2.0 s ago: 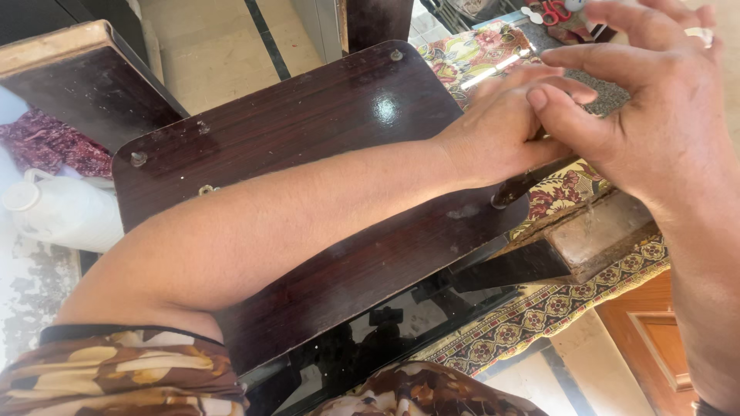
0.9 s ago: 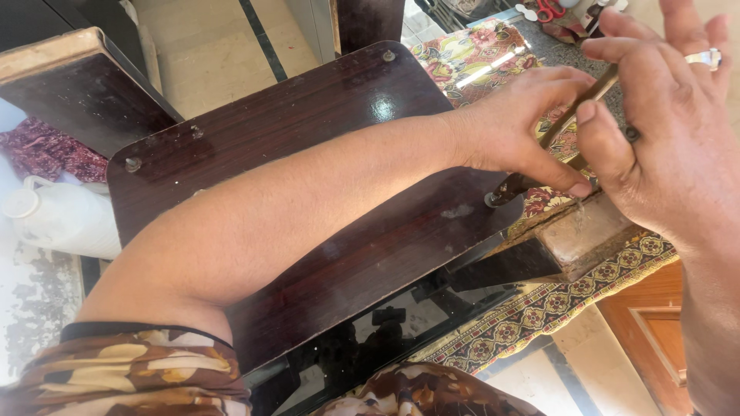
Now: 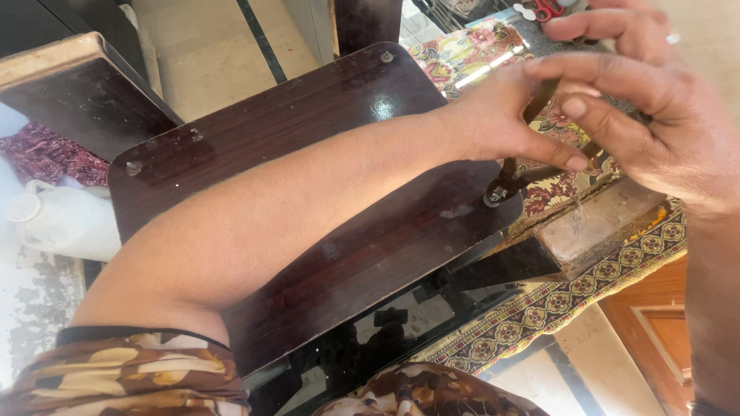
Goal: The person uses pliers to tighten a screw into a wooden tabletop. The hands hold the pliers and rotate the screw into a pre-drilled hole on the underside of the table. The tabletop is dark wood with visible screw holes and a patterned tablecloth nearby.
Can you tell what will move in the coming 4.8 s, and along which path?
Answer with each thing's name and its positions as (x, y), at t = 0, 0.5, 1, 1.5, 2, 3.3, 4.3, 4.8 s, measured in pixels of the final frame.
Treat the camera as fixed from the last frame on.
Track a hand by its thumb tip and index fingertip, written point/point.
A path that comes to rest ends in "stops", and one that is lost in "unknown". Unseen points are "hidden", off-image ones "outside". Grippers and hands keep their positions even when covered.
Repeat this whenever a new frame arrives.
long-handled metal pliers: (548, 139) (545, 147) (551, 154) (543, 135) (544, 140) (545, 139) (528, 160) (565, 133)
left hand: (579, 170)/(571, 87) (586, 140)/(579, 128) (538, 199)/(590, 128) (555, 188)/(535, 118) (561, 180)/(521, 140) (564, 196)/(567, 79) (563, 148)/(562, 134) (598, 111)/(600, 124)
right hand: (569, 103)/(544, 75) (515, 106)/(532, 67) (564, 141)/(536, 44) (577, 80)/(551, 29) (544, 90)/(548, 80) (553, 95)/(536, 34) (562, 83)/(560, 66) (589, 102)/(580, 83)

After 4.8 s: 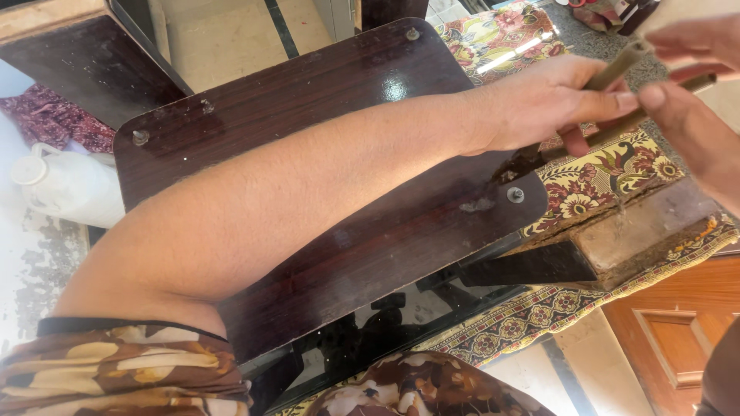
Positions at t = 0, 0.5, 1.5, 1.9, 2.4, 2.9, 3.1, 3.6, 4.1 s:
long-handled metal pliers: (594, 125) (590, 118) (597, 136) (600, 134) (589, 132) (596, 136) (594, 136) (574, 155) (581, 138)
left hand: (636, 102)/(634, 117) (624, 89)/(628, 119) (598, 137)/(638, 125) (607, 133)/(639, 129) (595, 110)/(624, 115) (601, 132)/(638, 112) (609, 140)/(649, 119) (579, 161)/(602, 150) (590, 194)/(612, 121)
right hand: (627, 91)/(616, 70) (682, 94)/(691, 74) (660, 123)/(698, 46) (666, 123)/(638, 119) (672, 121)/(654, 120) (662, 118)/(639, 125) (649, 120)/(642, 106) (598, 74)/outside unknown

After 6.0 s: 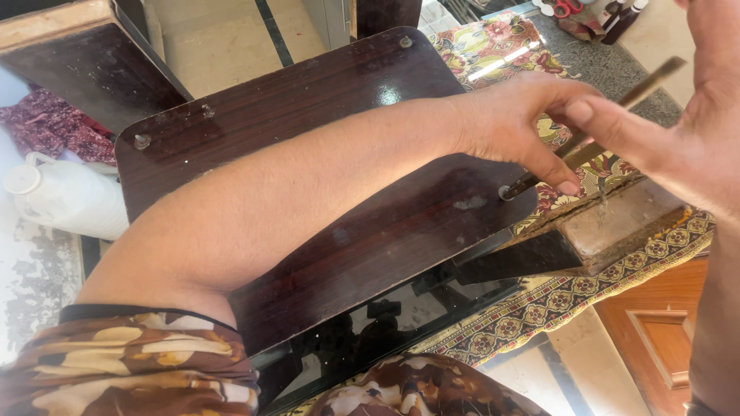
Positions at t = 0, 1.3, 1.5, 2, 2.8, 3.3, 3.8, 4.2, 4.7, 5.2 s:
long-handled metal pliers: (578, 139) (589, 126) (595, 136) (583, 145) (572, 141) (593, 148) (558, 149) (561, 148) (591, 126) (567, 124)
small metal screw with nut: (505, 192) (526, 187) (529, 185) (530, 186) (533, 189) (536, 192) (531, 190) (523, 190) (523, 187) (518, 191)
left hand: (568, 193)/(609, 115) (596, 179)/(580, 124) (587, 178)/(544, 143) (585, 169)/(536, 149) (562, 165)/(598, 143) (576, 186)/(631, 117) (563, 152)/(620, 125) (592, 149)/(624, 121) (606, 183)/(572, 112) (590, 122)/(556, 118)
right hand: (581, 115)/outside (619, 99)/(610, 36) (579, 131)/(584, 57) (580, 90)/(592, 64) (588, 83)/(597, 44) (586, 116)/(637, 12) (575, 85)/(597, 40) (600, 100)/(608, 15) (600, 96)/(599, 30) (566, 121)/(586, 53)

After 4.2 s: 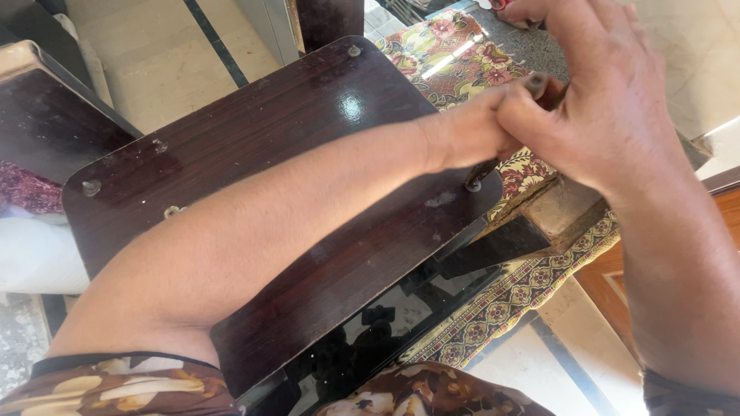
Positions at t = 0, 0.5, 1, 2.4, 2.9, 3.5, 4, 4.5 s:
long-handled metal pliers: (506, 141) (527, 118) (507, 118) (524, 128) (524, 128) (530, 133) (505, 156) (523, 133)
left hand: (535, 138)/(561, 109) (550, 168)/(512, 107) (529, 113)/(499, 113) (546, 111)/(513, 112) (553, 109)/(521, 112) (555, 144)/(585, 101) (541, 129)/(554, 117) (532, 168)/(566, 107)
right hand: (529, 94)/(522, 17) (528, 90)/(517, 31) (502, 117)/(507, 53) (602, 85)/(613, 50) (607, 82)/(611, 63) (596, 77)/(660, 13) (504, 90)/(561, 13) (545, 99)/(555, 7)

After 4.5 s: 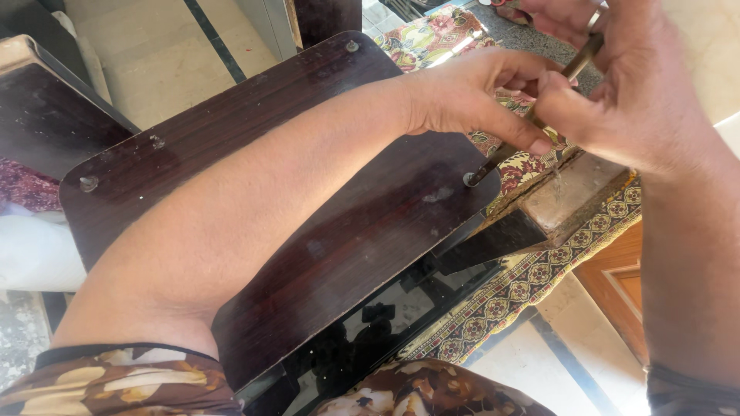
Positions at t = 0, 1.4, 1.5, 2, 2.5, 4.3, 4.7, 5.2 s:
long-handled metal pliers: (530, 118) (520, 115) (519, 120) (517, 131) (529, 112) stops
left hand: (539, 154)/(573, 92) (556, 132)/(532, 87) (563, 139)/(571, 68) (553, 125)/(571, 97) (530, 151)/(552, 80) (533, 161)/(553, 81) (557, 161)/(540, 85) (538, 121)/(522, 109)
right hand: (552, 82)/outside (537, 47)/outside (538, 47)/(547, 2) (515, 68)/(538, 10) unknown

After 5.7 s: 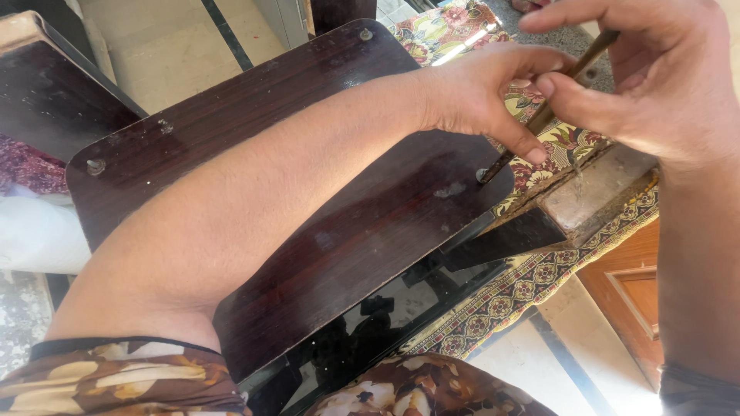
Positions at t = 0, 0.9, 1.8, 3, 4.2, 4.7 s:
left hand: (542, 162)/(581, 62) (573, 143)/(524, 81) (578, 106)/(570, 1) (575, 127)/(532, 99) (562, 164)/(574, 81) (584, 150)/(524, 93)
right hand: (542, 81)/(536, 28) outside (539, 75)/outside (540, 93)/(556, 25) (555, 82)/outside unknown

